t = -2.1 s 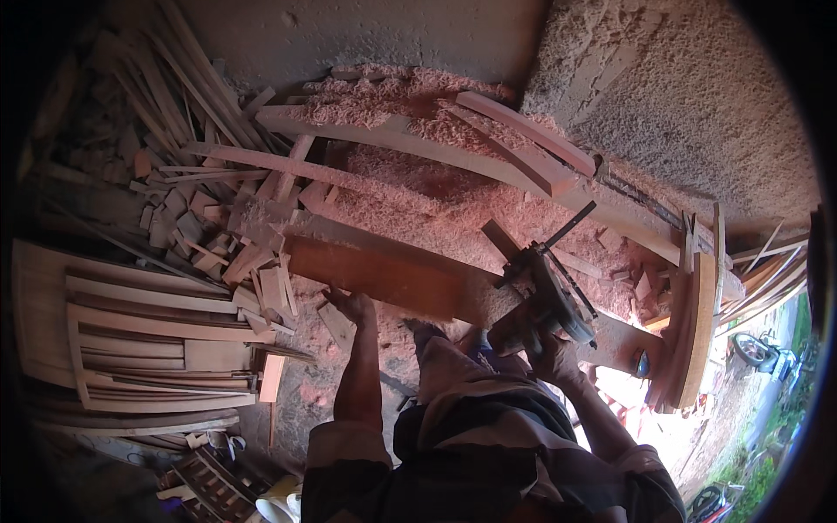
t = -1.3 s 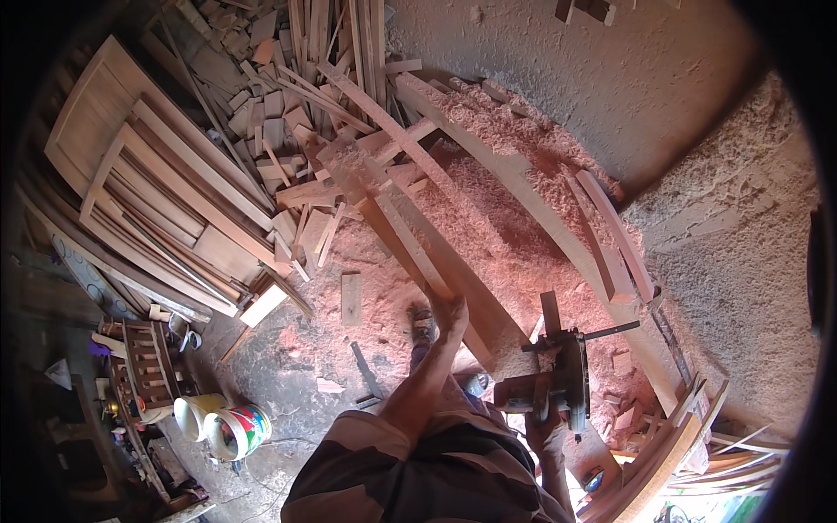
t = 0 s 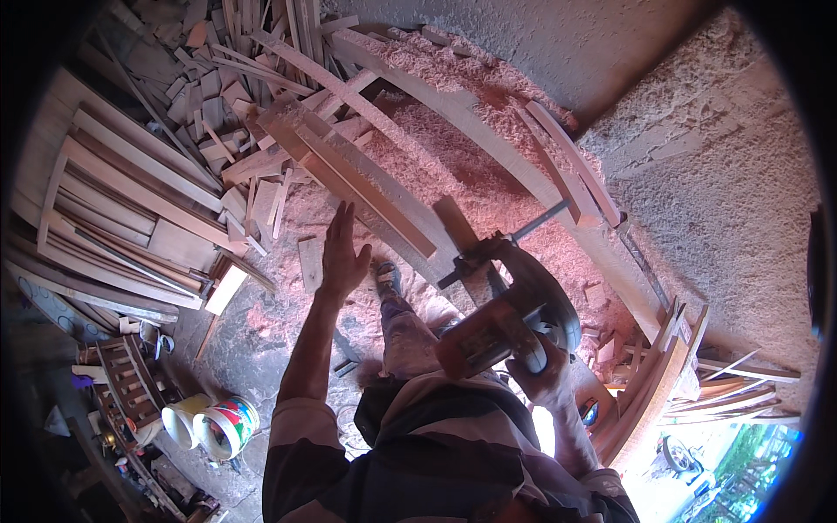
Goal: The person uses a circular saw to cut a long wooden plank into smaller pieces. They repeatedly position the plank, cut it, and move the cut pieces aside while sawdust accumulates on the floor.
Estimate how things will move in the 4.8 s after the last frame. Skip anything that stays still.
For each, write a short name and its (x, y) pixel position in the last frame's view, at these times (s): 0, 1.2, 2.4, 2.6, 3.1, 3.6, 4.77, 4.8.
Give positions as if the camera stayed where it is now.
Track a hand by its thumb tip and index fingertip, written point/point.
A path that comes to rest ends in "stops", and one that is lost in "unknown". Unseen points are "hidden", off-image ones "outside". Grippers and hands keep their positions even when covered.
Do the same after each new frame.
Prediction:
handheld circular saw: (513, 311) (448, 284) (411, 247) (404, 240) (389, 225) (376, 211) (345, 195) (344, 194)
short orange wooden plank: (362, 191) (352, 196) (339, 196) (339, 197) (340, 202) (337, 199) (322, 181) (322, 181)
left hand: (367, 245)/(352, 204) (376, 242)/(390, 202) (346, 216)/(368, 178) (341, 211)/(363, 176) (331, 201)/(351, 164) (325, 194)/(345, 160) (289, 245)/(314, 241) (287, 243)/(311, 237)
right hand: (511, 364)/(520, 333) (442, 339)/(438, 300) (409, 303)/(397, 256) (401, 296)/(390, 247) (387, 281)/(377, 230) (368, 261)/(363, 227) (327, 226)/(330, 200) (326, 224)/(328, 200)

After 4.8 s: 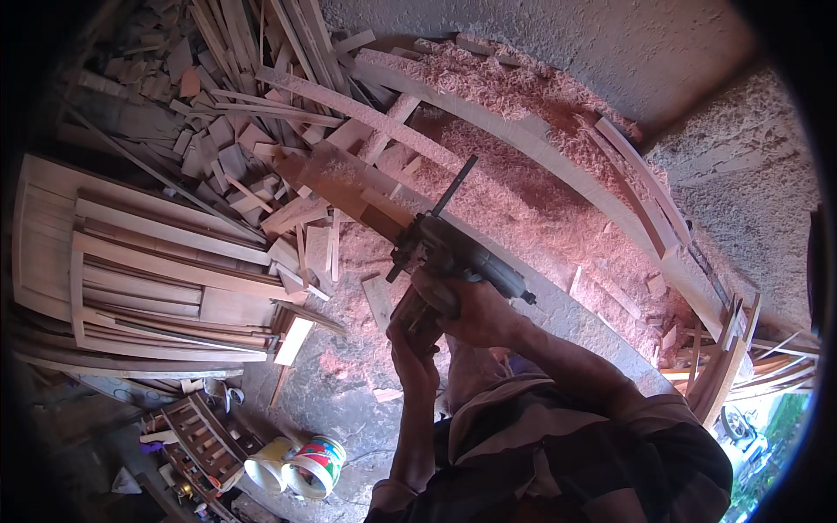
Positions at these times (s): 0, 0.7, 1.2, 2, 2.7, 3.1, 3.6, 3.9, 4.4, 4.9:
handheld circular saw: (446, 268) (410, 238) (392, 223) (372, 205) (359, 195) (308, 169) (436, 159) (614, 284) (636, 357) (637, 360)
left hand: (390, 328)/(410, 311) (359, 299)/(375, 277) (341, 282)/(358, 259) (325, 267)/(340, 247) (306, 254)/(325, 234) (265, 232)/(277, 214) (364, 235)/(376, 204) (547, 328)/(538, 280) (575, 370)/(593, 334) (576, 366)/(593, 334)
right hand: (444, 318)/(437, 285) (401, 287)/(397, 251) (380, 270)/(378, 238) (361, 251)/(355, 216) (342, 237)/(344, 215) (299, 208)/(290, 182) (432, 224)/(430, 181) (600, 334)/(612, 308) (616, 379)/(630, 361) (605, 377)/(620, 363)

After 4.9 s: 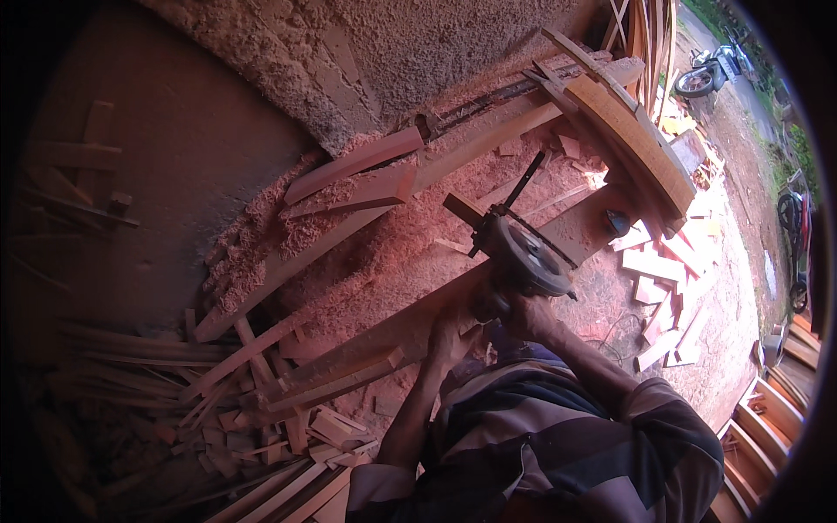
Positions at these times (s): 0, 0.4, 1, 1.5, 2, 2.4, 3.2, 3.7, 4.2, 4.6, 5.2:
handheld circular saw: (515, 259) (515, 256) (519, 263) (510, 262) (508, 275) (513, 264) (523, 267) (521, 265) stops
short orange wooden plank: (333, 384) (334, 385) (321, 335) (562, 124) (626, 142) (630, 135) stops
short pinkish wooden plank: (353, 163) (353, 163) (353, 163) (353, 163) (353, 163) (353, 163) (350, 170) (337, 160) (321, 299) (369, 358) (355, 358)
left hand: (482, 331)/(462, 298) (316, 378)/(303, 392) (291, 349)/(284, 334) (562, 101)/(554, 100) (625, 135)/(615, 148) (472, 95)/(478, 105) (388, 130)/(394, 132) (341, 142)/(348, 147) (345, 347)/(344, 330) (404, 392)/(401, 381) (391, 352)/(371, 358)
right hand: (503, 311)/(498, 289) (506, 313)/(498, 285) (498, 314)/(491, 289) (487, 309)/(482, 281) (484, 318)/(480, 290) (488, 318)/(481, 290) (497, 318)/(490, 286) (495, 310)/(491, 285) (498, 307)/(498, 277) stops

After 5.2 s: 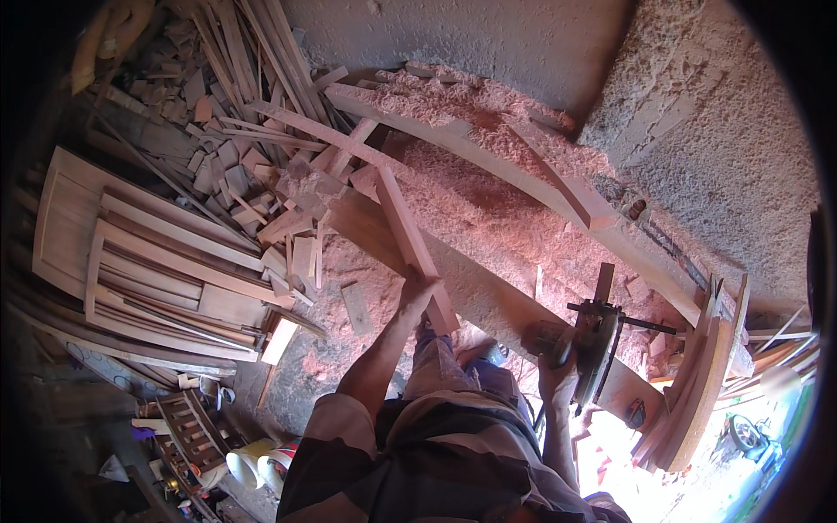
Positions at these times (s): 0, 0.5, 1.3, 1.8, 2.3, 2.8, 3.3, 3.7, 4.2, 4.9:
handheld circular saw: (586, 350) (587, 347) (587, 349) (576, 327) (471, 319) (455, 316) (454, 312) (449, 308) (431, 295) (406, 275)
short pinkish wooden plank: (416, 250) (411, 261) (377, 239) (365, 229) (375, 242) (378, 233) (376, 232) (371, 230) (362, 228) (343, 220)
left hand: (442, 280)/(419, 264) (440, 271)/(404, 264) (398, 234)/(365, 235) (464, 295)/(446, 263) (395, 295)/(385, 241) (404, 274)/(410, 237) (400, 271)/(409, 237) (397, 269)/(408, 239) (389, 266)/(400, 233) (365, 239)/(375, 216)
right hand: (542, 357)/(569, 340) (545, 359)/(571, 340) (552, 374)/(575, 353) (570, 364)/(579, 340) (484, 364)/(480, 330) (454, 359)/(457, 327) (460, 353)/(460, 322) (456, 351)/(454, 318) (438, 338)/(436, 305) (416, 316)/(414, 289)

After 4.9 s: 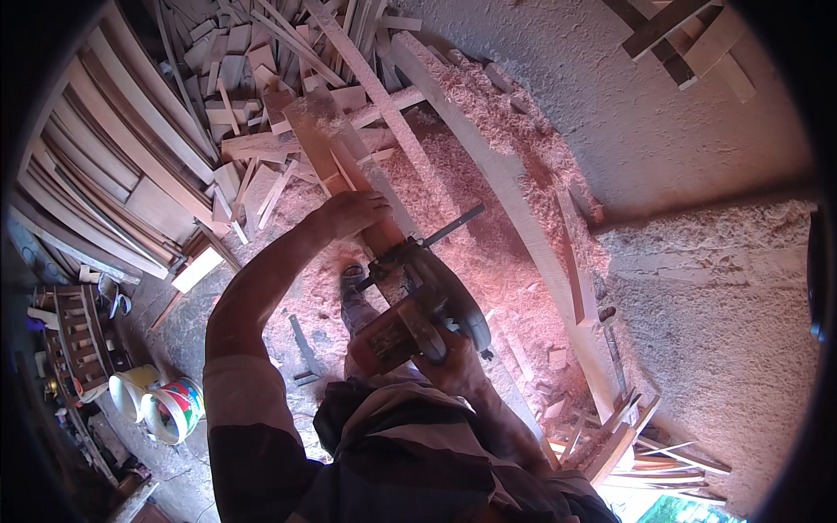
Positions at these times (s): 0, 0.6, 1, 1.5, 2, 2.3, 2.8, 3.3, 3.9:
handheld circular saw: (420, 309) (411, 291) (402, 277) (390, 257) (377, 234) (370, 218) (355, 198) (346, 182) (336, 166)
short pinkish wooden plank: (365, 204) (365, 200) (359, 190) (352, 177) (341, 140) stops
left hand: (365, 225)/(390, 207) (356, 225)/(386, 205) (351, 209)/(376, 190) (346, 194)/(353, 169) (304, 271)/(326, 268) (296, 256)/(315, 253) (284, 235)/(308, 230) (271, 221)/(294, 214) (261, 204)/(282, 200)
right hand: (417, 359)/(421, 325) (402, 341)/(409, 304) (394, 326)/(401, 296) (378, 299)/(388, 272) (357, 273)/(368, 239) (343, 257)/(355, 224) (330, 233)/(343, 202) (316, 212)/(329, 178) (307, 193)/(314, 160)

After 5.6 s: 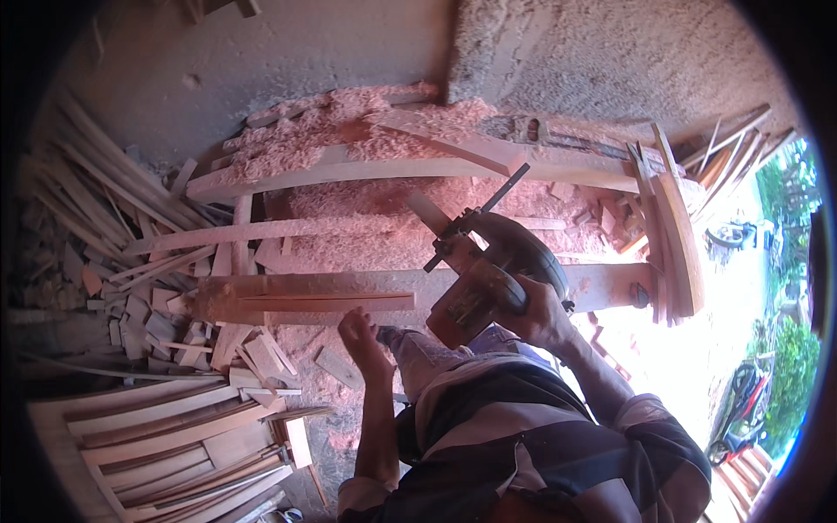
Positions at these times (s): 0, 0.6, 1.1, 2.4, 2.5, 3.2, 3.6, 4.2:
handheld circular saw: (493, 272) (569, 270) (567, 276) (561, 281) (562, 280) (563, 273) stops
short pinkish wooden plank: (327, 303) (335, 303) (310, 307) (375, 325) (376, 321) (362, 304) (341, 302) (324, 297)
left hand: (357, 316)/(357, 310) (343, 279)/(319, 303) (337, 288)/(316, 290) (358, 330)/(349, 324) (357, 327)/(357, 322) (387, 296)/(353, 306) (343, 291)/(315, 307) (320, 282)/(296, 301)
right hand: (498, 316)/(498, 287) (556, 303)/(560, 285) (547, 316)/(552, 287) (548, 315)/(558, 288) (548, 314)/(558, 287) (549, 310)/(556, 281) (549, 312)/(557, 283) (566, 300)/(569, 277)

